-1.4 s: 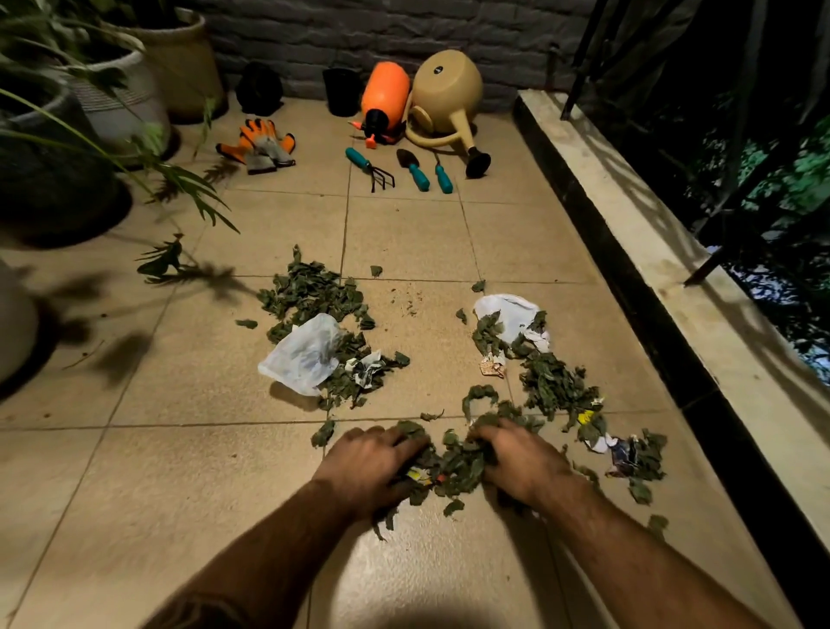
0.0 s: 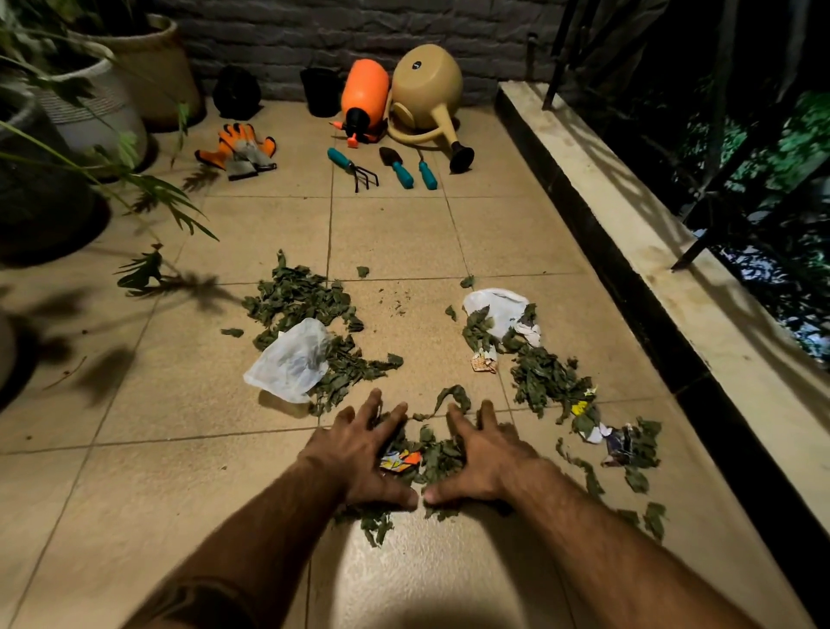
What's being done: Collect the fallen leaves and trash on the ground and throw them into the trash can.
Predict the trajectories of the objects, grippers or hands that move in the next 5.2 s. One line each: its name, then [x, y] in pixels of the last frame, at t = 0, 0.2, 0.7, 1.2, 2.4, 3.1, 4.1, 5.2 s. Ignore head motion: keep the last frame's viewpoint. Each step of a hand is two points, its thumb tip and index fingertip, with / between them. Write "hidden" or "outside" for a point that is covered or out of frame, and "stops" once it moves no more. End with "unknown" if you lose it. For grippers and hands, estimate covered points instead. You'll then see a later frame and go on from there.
bunch of leaves with colorful wrapper: [401, 460] [407, 471] [382, 462] [408, 347] hidden hidden hidden hidden
bunch of green leaves: [445, 457] [444, 460] [463, 454] [504, 381] hidden hidden hidden hidden
left hand: [419, 501]/[406, 401] [423, 517]/[416, 434] [366, 464]/[375, 452] [379, 344]/[400, 337] unknown
right hand: [430, 501]/[455, 403] [433, 495]/[444, 433] [481, 452]/[465, 439] [575, 377]/[533, 332] unknown

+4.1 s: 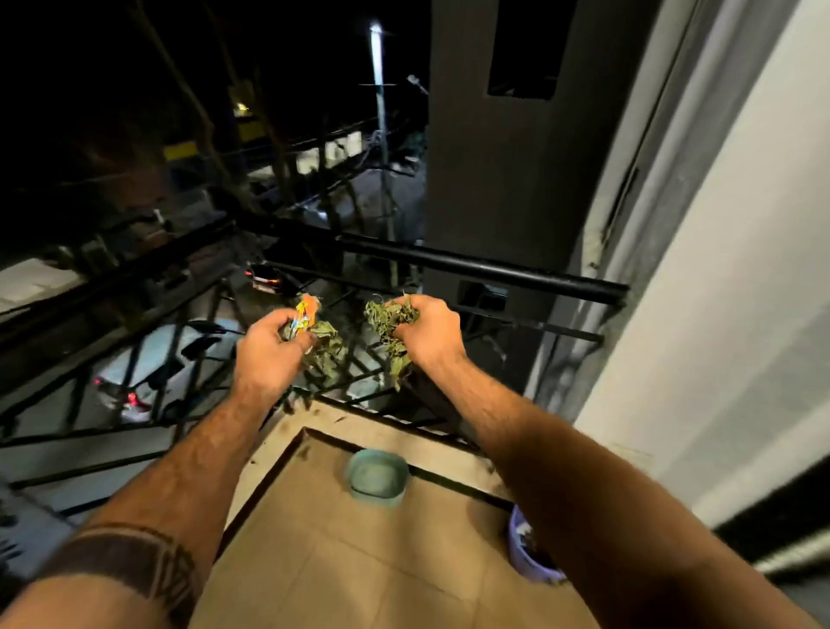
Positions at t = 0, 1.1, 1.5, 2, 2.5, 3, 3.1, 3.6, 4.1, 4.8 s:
bunch of leaves with colorful wrapper: [311, 327] [583, 378] [629, 387] [623, 412] [584, 471] [554, 509] [550, 513] [536, 542] stops
bunch of green leaves: [390, 328] [659, 411] [712, 409] [679, 433] [620, 487] [575, 520] [566, 526] [553, 547] stops
left hand: [318, 334]/[313, 322] [578, 382]/[581, 371] [619, 390]/[620, 377] [614, 416]/[616, 406] [579, 471]/[581, 465] [550, 510]/[554, 506] [546, 516]/[549, 510] [544, 530]/[547, 498] [552, 528]/[549, 487] [562, 402]/[522, 353]
right hand: [406, 331]/[391, 310] [664, 418]/[661, 402] [709, 408]/[699, 397] [678, 433]/[674, 418] [624, 485]/[620, 475] [575, 523]/[573, 509] [568, 528]/[567, 515] [559, 531]/[567, 510] [562, 529]/[573, 505] [582, 399]/[602, 374]

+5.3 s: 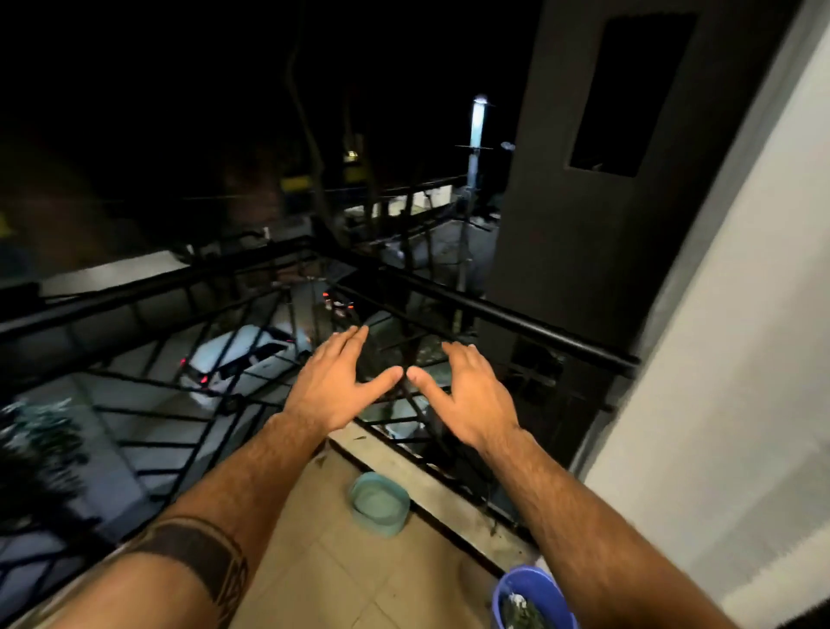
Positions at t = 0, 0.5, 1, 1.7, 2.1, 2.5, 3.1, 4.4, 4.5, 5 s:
left hand: [400, 368]/[364, 320] [70, 424]/[1, 392] outside unknown
right hand: [414, 371]/[448, 341] [87, 422]/[140, 362] outside outside outside unknown

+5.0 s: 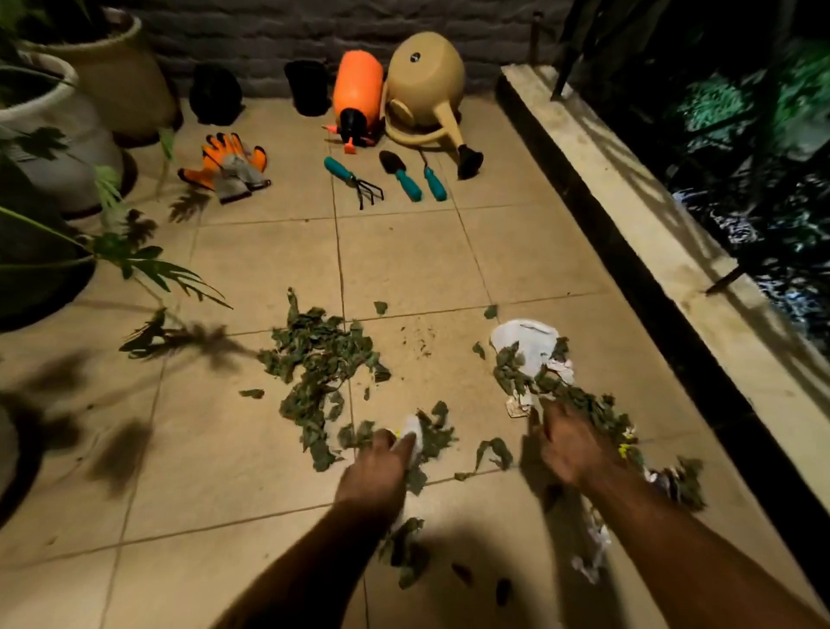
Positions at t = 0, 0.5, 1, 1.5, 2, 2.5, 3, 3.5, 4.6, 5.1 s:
white plastic bag with leaves: [410, 438] [412, 480] [412, 480] [417, 505] [373, 497] [414, 516] [443, 496] [450, 492] [400, 451] [399, 439]
bunch of leaves with paper scrap: [590, 412] [580, 417] [530, 446] [510, 470] [554, 484] [546, 480] [521, 475] [521, 473] [496, 476] [507, 464]
left hand: [405, 480]/[410, 427] [375, 396]/[333, 365] [450, 433]/[431, 382] [452, 525]/[471, 454] [399, 507]/[341, 407] [431, 516]/[351, 421] [435, 531]/[459, 415] [434, 497]/[458, 453] [441, 458]/[435, 426] [423, 454]/[401, 387]
right hand: [535, 425]/[540, 406] [546, 453]/[571, 423] [518, 423]/[537, 398] [488, 446]/[497, 408] [658, 534]/[693, 557] [578, 502]/[622, 465] [528, 527]/[520, 421] [530, 489]/[518, 466] [475, 506]/[497, 452] [489, 499]/[534, 420]

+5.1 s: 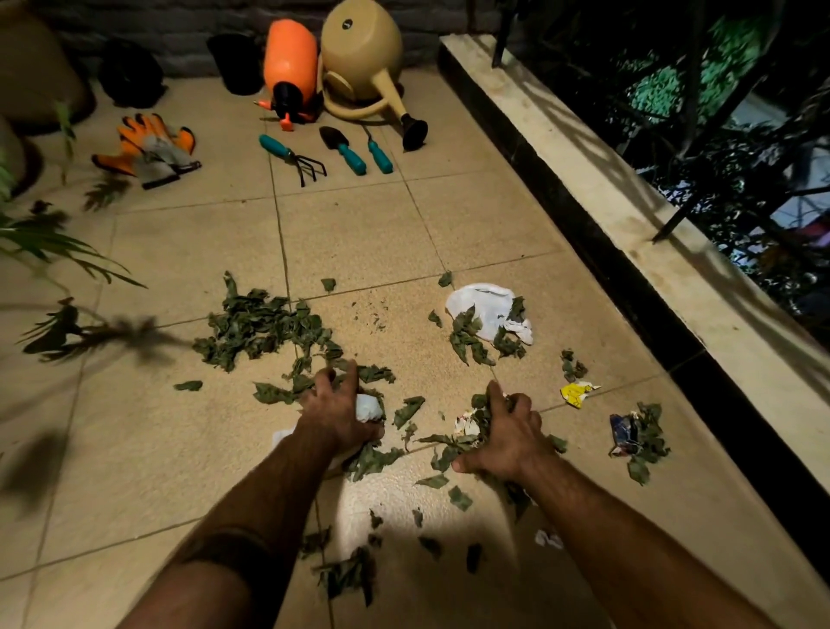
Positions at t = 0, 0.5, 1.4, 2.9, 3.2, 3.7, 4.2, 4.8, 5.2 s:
white plastic bag with leaves: [355, 415] [376, 439] [384, 313] hidden hidden hidden hidden hidden hidden
bunch of leaves with paper scrap: [472, 429] [443, 437] [486, 303] hidden hidden hidden hidden hidden hidden
left hand: [383, 428]/[355, 362] [399, 474]/[409, 386] [386, 273]/[405, 244] unknown
right hand: [453, 465]/[495, 381] [442, 486]/[435, 406] [520, 276]/[499, 275] unknown

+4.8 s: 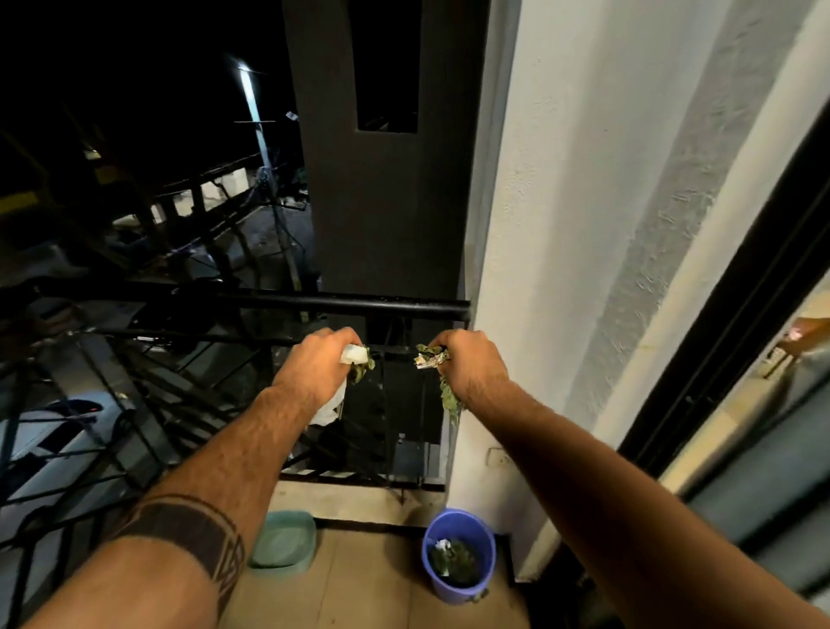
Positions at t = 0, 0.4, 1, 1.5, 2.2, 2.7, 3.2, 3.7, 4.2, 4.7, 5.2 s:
white plastic bag with leaves: [348, 367] [394, 380] [453, 397] [464, 428] [454, 503] [447, 532] [450, 554] [452, 565] stops
bunch of leaves with paper scrap: [436, 364] [483, 388] [518, 400] [521, 425] [485, 500] [470, 523] [471, 554] [470, 562] stops
left hand: [343, 358]/[359, 345] [395, 368]/[411, 361] [450, 389]/[464, 380] [458, 422]/[469, 413] [449, 503]/[455, 495] [450, 524]/[454, 515] [462, 546]/[453, 513] [457, 540]/[460, 517] [454, 520]/[449, 484] [440, 439]/[416, 394] [369, 400]/[322, 344]
right hand: [450, 368]/[432, 350] [498, 394]/[484, 372] [534, 405]/[515, 388] [535, 430]/[518, 412] [493, 509]/[482, 492] [477, 533]/[470, 514] [470, 543]/[472, 525] [474, 541]/[470, 524] [473, 528]/[481, 504] [469, 434]/[489, 403] [419, 375]/[441, 328]

